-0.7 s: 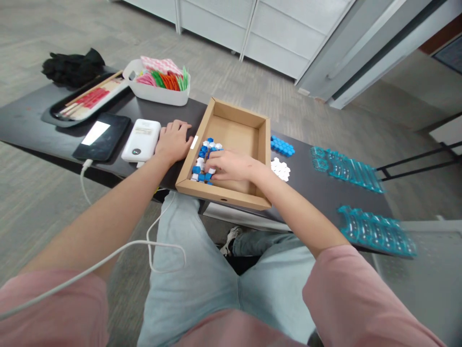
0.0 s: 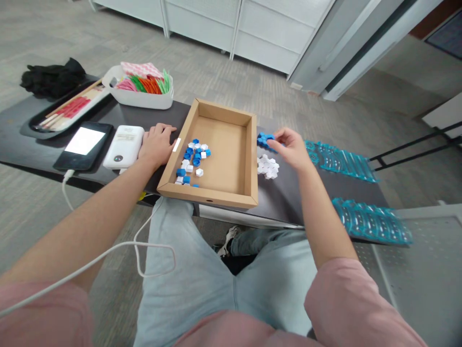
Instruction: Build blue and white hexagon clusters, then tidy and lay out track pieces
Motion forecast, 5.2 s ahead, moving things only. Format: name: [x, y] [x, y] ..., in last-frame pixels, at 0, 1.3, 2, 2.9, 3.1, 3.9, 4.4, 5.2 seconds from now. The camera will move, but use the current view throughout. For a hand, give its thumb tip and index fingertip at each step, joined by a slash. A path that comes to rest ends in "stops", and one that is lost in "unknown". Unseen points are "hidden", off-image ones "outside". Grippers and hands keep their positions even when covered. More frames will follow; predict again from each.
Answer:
blue hexagon piece: [270, 139] [283, 155] stops
blue hexagon piece: [208, 153] [208, 153] [208, 153] [208, 153] [208, 153] [208, 153] [208, 153] [288, 137]
left hand: [176, 139]/[175, 129] [168, 139]/[165, 130] [172, 141]/[168, 131] [173, 141]/[168, 130] [170, 139]/[168, 130] [176, 140]/[173, 130] [177, 140]/[175, 130] [172, 140]/[170, 130]
right hand: [264, 142]/[273, 143] [281, 158]/[282, 155] [282, 157]/[281, 151] [282, 155]/[282, 150] [281, 155]/[282, 150] [271, 149]/[269, 147] [211, 158]/[205, 154] [284, 138]/[283, 135]

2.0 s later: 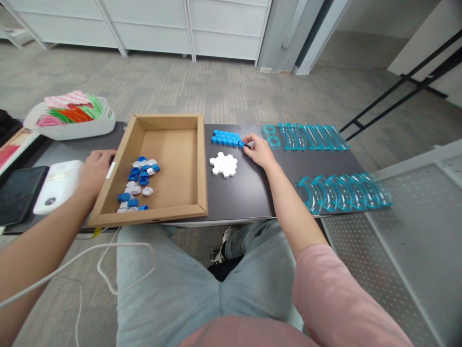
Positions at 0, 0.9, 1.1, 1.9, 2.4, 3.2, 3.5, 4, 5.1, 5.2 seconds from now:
blue hexagon piece: [151, 172] [151, 172] [151, 172] [151, 172] [158, 167] [244, 127] [245, 134] [243, 135] stops
right hand: [244, 149]/[242, 143] [243, 147]/[242, 142] [243, 147]/[242, 142] [220, 145]/[219, 145] [166, 171]/[158, 169] [241, 129]/[240, 126] [243, 136]/[240, 131] stops

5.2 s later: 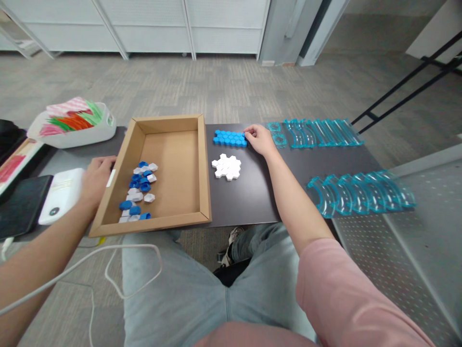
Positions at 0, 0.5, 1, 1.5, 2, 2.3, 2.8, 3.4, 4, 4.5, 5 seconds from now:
blue hexagon piece: [145, 216] [145, 216] [145, 216] [145, 216] [145, 216] [145, 216] [151, 210] [148, 215] [200, 107] [230, 126] [228, 129]
left hand: [118, 171]/[117, 160] [118, 169]/[118, 159] [118, 169]/[118, 160] [119, 170]/[119, 159] [125, 169]/[123, 158] [127, 167]/[126, 157] [127, 167]/[127, 157] [124, 169]/[123, 157] [120, 170]/[121, 159] stops
right hand: [246, 134]/[242, 133] [245, 135]/[242, 134] [245, 134]/[243, 132] [246, 131]/[244, 130] [245, 128]/[243, 128] [188, 156]/[187, 159] [158, 210]/[151, 216] [164, 206]/[153, 211] [197, 117]/[194, 110] [228, 130]/[231, 123] [227, 130]/[228, 127]

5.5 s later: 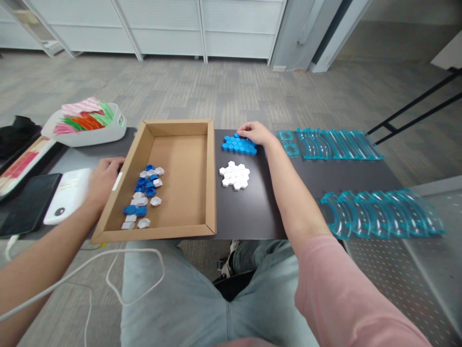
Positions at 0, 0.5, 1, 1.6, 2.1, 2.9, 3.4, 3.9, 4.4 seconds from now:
white hexagon piece: [156, 200] [156, 200] [156, 200] [156, 200] [164, 196] [254, 155] [255, 162] [254, 166] [254, 168]
right hand: [236, 135]/[236, 135] [235, 135]/[235, 136] [233, 136]/[236, 134] [175, 148]/[179, 147] [164, 198]/[162, 204] [248, 158]/[253, 154] [252, 167]/[253, 162] stops

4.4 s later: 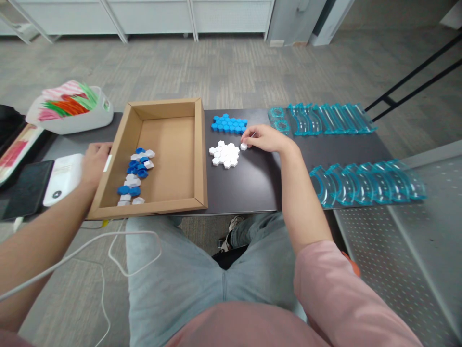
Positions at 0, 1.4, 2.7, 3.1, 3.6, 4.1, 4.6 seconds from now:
white hexagon piece: hidden hidden hidden hidden [146, 182] [207, 134] [250, 147]
left hand: [114, 155]/[116, 145] [116, 156]/[117, 147] [124, 153]/[124, 144] [125, 153]/[124, 143] [124, 153]/[124, 143] [121, 156]/[120, 144] [119, 156]/[120, 145]
right hand: [240, 144]/[243, 144] [238, 148]/[242, 145] [147, 189]/[139, 195] [150, 188]/[145, 192] [151, 181]/[142, 182] [200, 138]/[205, 133] [247, 146]/[245, 147]

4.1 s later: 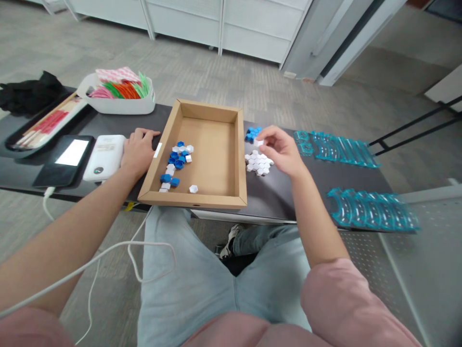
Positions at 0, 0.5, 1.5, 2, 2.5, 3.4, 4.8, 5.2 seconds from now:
white hexagon piece: [258, 143] [281, 160] [272, 167] [272, 166] [271, 166] [271, 166] hidden [272, 165]
left hand: [160, 145]/[158, 134] [158, 145]/[156, 134] [161, 145]/[156, 134] [156, 143]/[153, 134] [159, 139]/[154, 134] [159, 140]/[153, 134] [166, 142]/[160, 133] [170, 144]/[161, 133]
right hand: [254, 145]/[254, 141] [281, 159]/[277, 159] [273, 172]/[275, 168] [272, 171]/[274, 167] [273, 171]/[273, 166] [271, 170]/[273, 167] [213, 178]/[210, 177] [198, 183]/[194, 184]

